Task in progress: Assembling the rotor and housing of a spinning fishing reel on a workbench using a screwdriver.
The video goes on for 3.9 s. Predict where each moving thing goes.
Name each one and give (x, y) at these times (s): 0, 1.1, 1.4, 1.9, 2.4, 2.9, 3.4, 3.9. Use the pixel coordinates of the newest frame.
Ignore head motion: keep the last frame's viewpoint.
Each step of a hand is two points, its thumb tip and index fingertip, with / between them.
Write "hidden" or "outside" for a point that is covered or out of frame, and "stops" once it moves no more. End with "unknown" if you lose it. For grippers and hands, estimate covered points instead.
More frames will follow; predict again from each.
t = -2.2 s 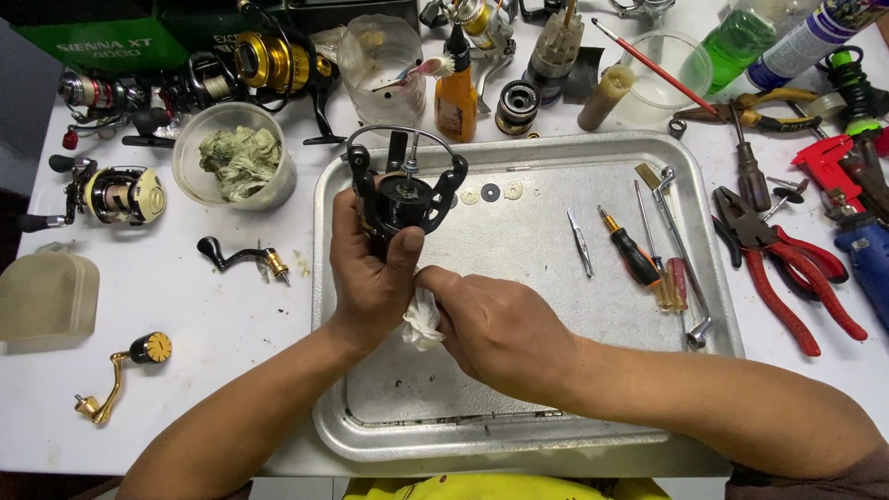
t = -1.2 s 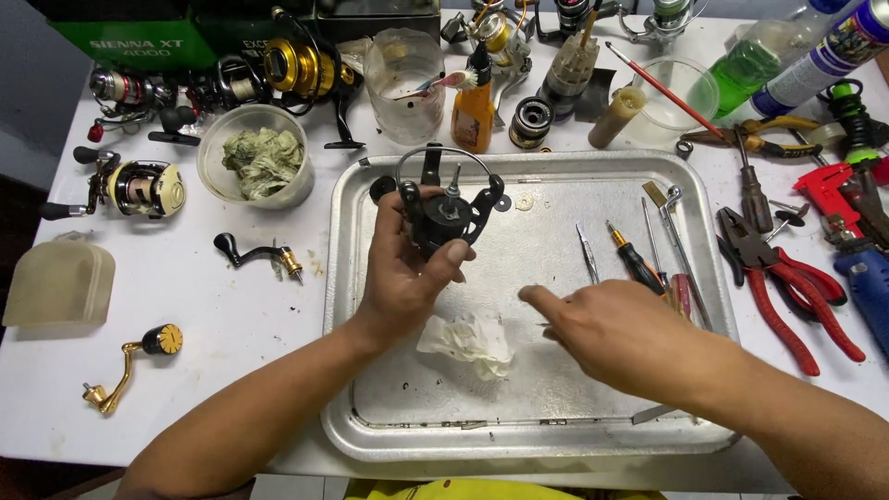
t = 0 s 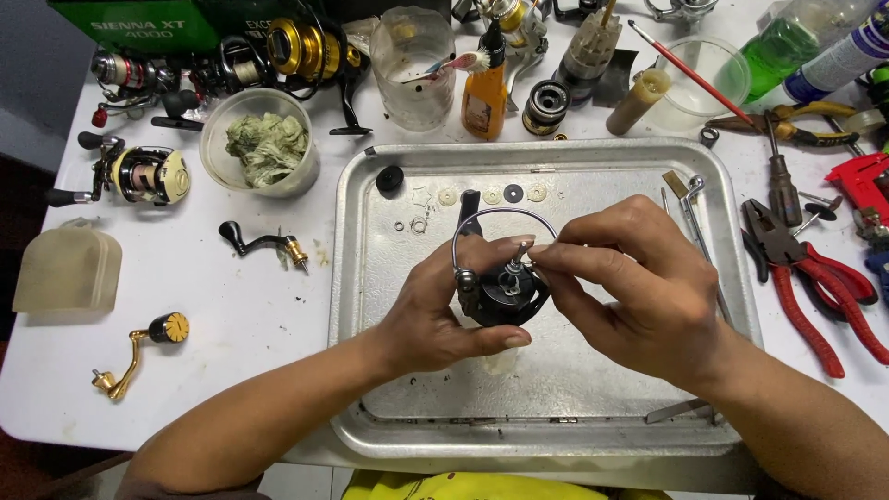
left hand: (522, 340)/(520, 244) (527, 339)/(522, 253) (531, 332)/(523, 253) (532, 334)/(517, 248) (533, 338)/(517, 244) (532, 337)/(517, 243) (523, 320)/(507, 233) (530, 332)/(523, 248)
right hand: (544, 263)/(541, 251) (556, 272)/(547, 258) (561, 277)/(543, 260) (550, 271)/(539, 257) (547, 269)/(538, 254) (547, 270)/(539, 252) (551, 266)/(532, 236) (572, 269)/(547, 254)

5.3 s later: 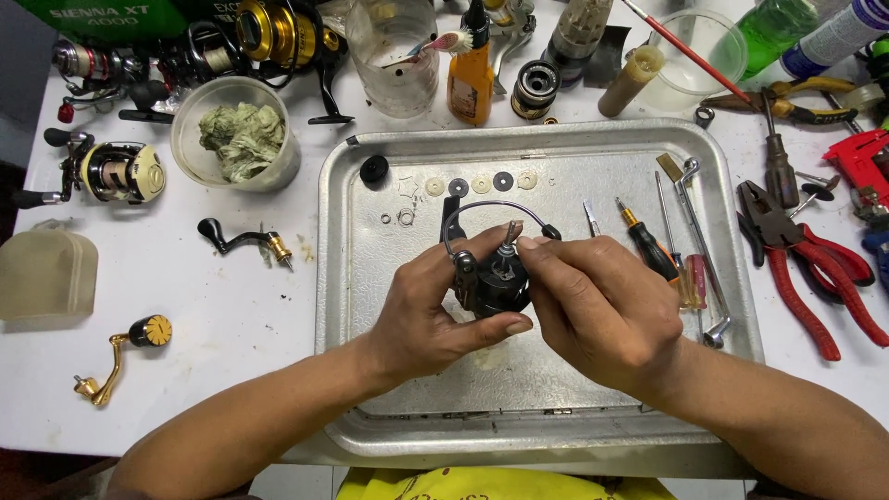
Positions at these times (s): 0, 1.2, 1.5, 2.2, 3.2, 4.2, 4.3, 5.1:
black spinning fishing reel: (492, 276) (488, 270) (496, 280) (496, 273) (501, 287) (493, 289) (493, 289) (498, 294)
left hand: (521, 324)/(505, 230) (488, 305)/(502, 247) (503, 330)/(516, 243) (506, 323)/(514, 239) (522, 342)/(523, 247) (515, 294)/(533, 277) (510, 295)/(534, 280) (528, 330)/(529, 266)
right hand: (535, 265)/(530, 245) (551, 234)/(552, 227) (550, 241)/(552, 229) (544, 256)/(542, 234) (555, 257)/(552, 244) (581, 301)/(546, 287) (576, 305)/(547, 291) (565, 290)/(543, 276)

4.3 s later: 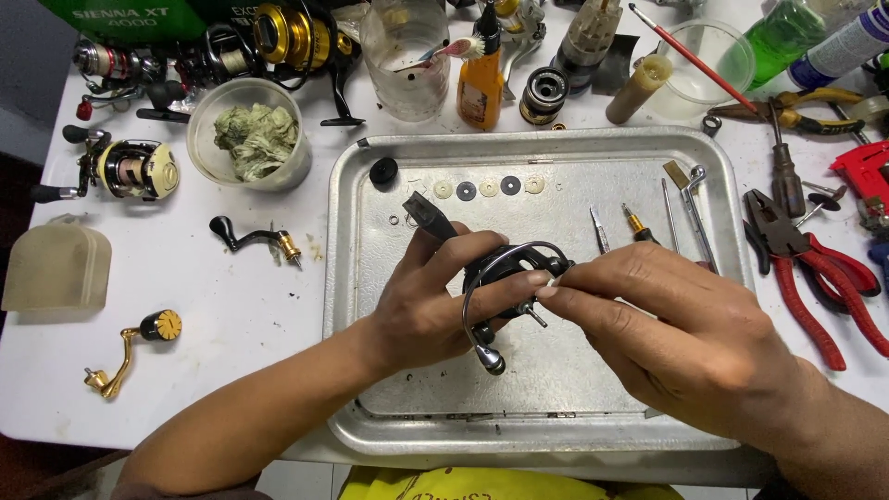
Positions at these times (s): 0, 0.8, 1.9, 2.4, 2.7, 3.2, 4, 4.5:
left hand: (515, 296)/(539, 281) (532, 331)/(534, 268) (505, 339)/(521, 287) (505, 332)/(521, 289) (506, 328)/(517, 282) (514, 321)/(507, 270) (507, 329)/(508, 272) (510, 329)/(509, 275)
right hand: (580, 306)/(552, 291) (569, 291)/(548, 277) (556, 317)/(542, 296) (554, 305)/(545, 290) (550, 295)/(548, 289) stops

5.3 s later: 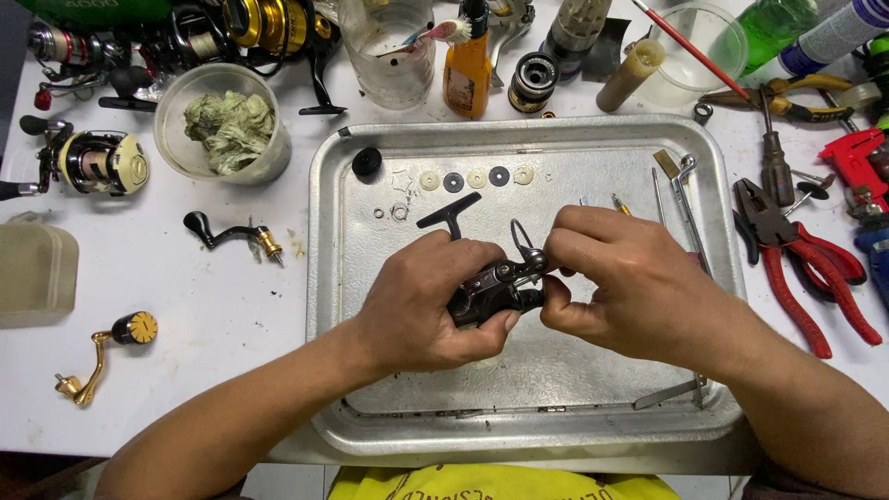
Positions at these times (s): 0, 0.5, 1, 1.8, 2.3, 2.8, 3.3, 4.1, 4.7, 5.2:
black spinning fishing reel: (489, 289) (483, 286) (476, 283) (482, 271) (485, 279) (474, 282) (482, 304) (477, 325) (480, 330) (476, 323)
left hand: (509, 321)/(502, 266) (498, 315)/(498, 280) (473, 310)/(496, 271) (479, 316)/(499, 235) (488, 317)/(507, 264) (495, 328)/(487, 267) (496, 345)/(505, 292) (476, 362)/(514, 318) (478, 367)/(516, 328) (476, 352)/(504, 320)
right hand: (557, 280)/(562, 273) (559, 279)/(539, 274) (584, 262)/(572, 261) (589, 215)/(565, 166) (574, 219)/(546, 192) (561, 243)/(542, 237) (525, 341)/(521, 319) (534, 365)/(508, 353) (537, 372)/(511, 357) (538, 348)/(510, 339)

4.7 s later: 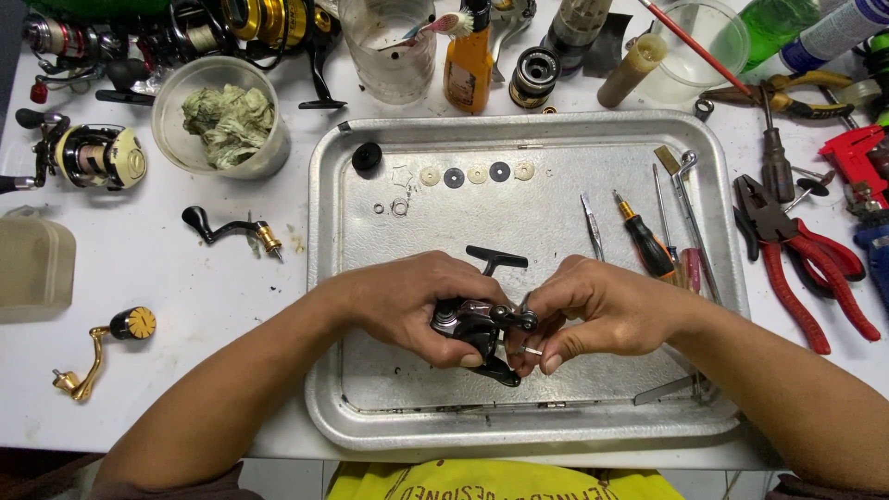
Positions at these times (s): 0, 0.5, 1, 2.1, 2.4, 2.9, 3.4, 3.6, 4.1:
black spinning fishing reel: (479, 325) (475, 318) (475, 318) (475, 318) (474, 322) (473, 308) (474, 286) stops
left hand: (477, 362)/(516, 323) (475, 347)/(503, 316) (477, 347)/(500, 317) (474, 347)/(502, 318) (475, 353)/(511, 318) (476, 343)/(506, 306) (488, 315)/(503, 277) (492, 315)/(504, 277) (489, 318)/(500, 270)
right hand: (537, 367)/(510, 352) (538, 343)/(509, 335) (534, 342)/(503, 334) (534, 354)/(504, 353) (533, 358)/(508, 359) (541, 336)/(508, 322) (514, 299)/(509, 283) (514, 296)/(514, 285) (516, 293)/(518, 273)

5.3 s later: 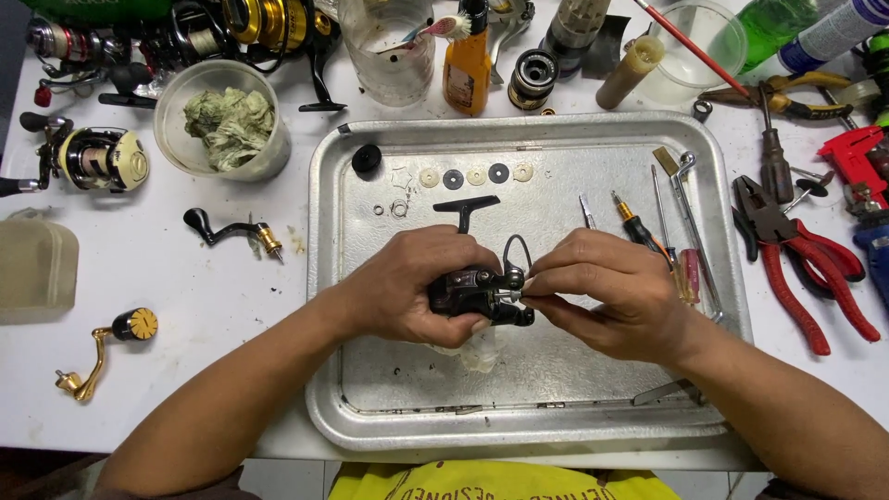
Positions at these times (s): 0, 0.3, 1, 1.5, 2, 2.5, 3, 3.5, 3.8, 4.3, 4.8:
black spinning fishing reel: (475, 293) (480, 301) (482, 307) (481, 303) (488, 290) (494, 284) (461, 233) (469, 243) (462, 239) stops
crumpled white tissue: (472, 354) (472, 354) (472, 354) (472, 354) (472, 354) (472, 354) (472, 354) (451, 347) (444, 346) (440, 355) (450, 368)
left hand: (488, 326)/(504, 271) (491, 335)/(506, 284) (492, 342)/(507, 291) (494, 332)/(505, 281) (500, 322)/(509, 260) (509, 321)/(519, 254) (489, 271)/(472, 200) (486, 281)/(476, 209) (486, 281)/(475, 205) (480, 278)/(468, 201) (478, 275)/(467, 203)
right hand: (522, 291)/(524, 293) (524, 305)/(527, 302) (529, 318)/(539, 310) (530, 301)/(527, 293) (525, 290)/(518, 274) (522, 291)/(522, 273) (479, 351)/(479, 317) (479, 350)/(477, 339) (472, 353)/(469, 334) (475, 352)/(471, 338) (482, 362)/(473, 348)

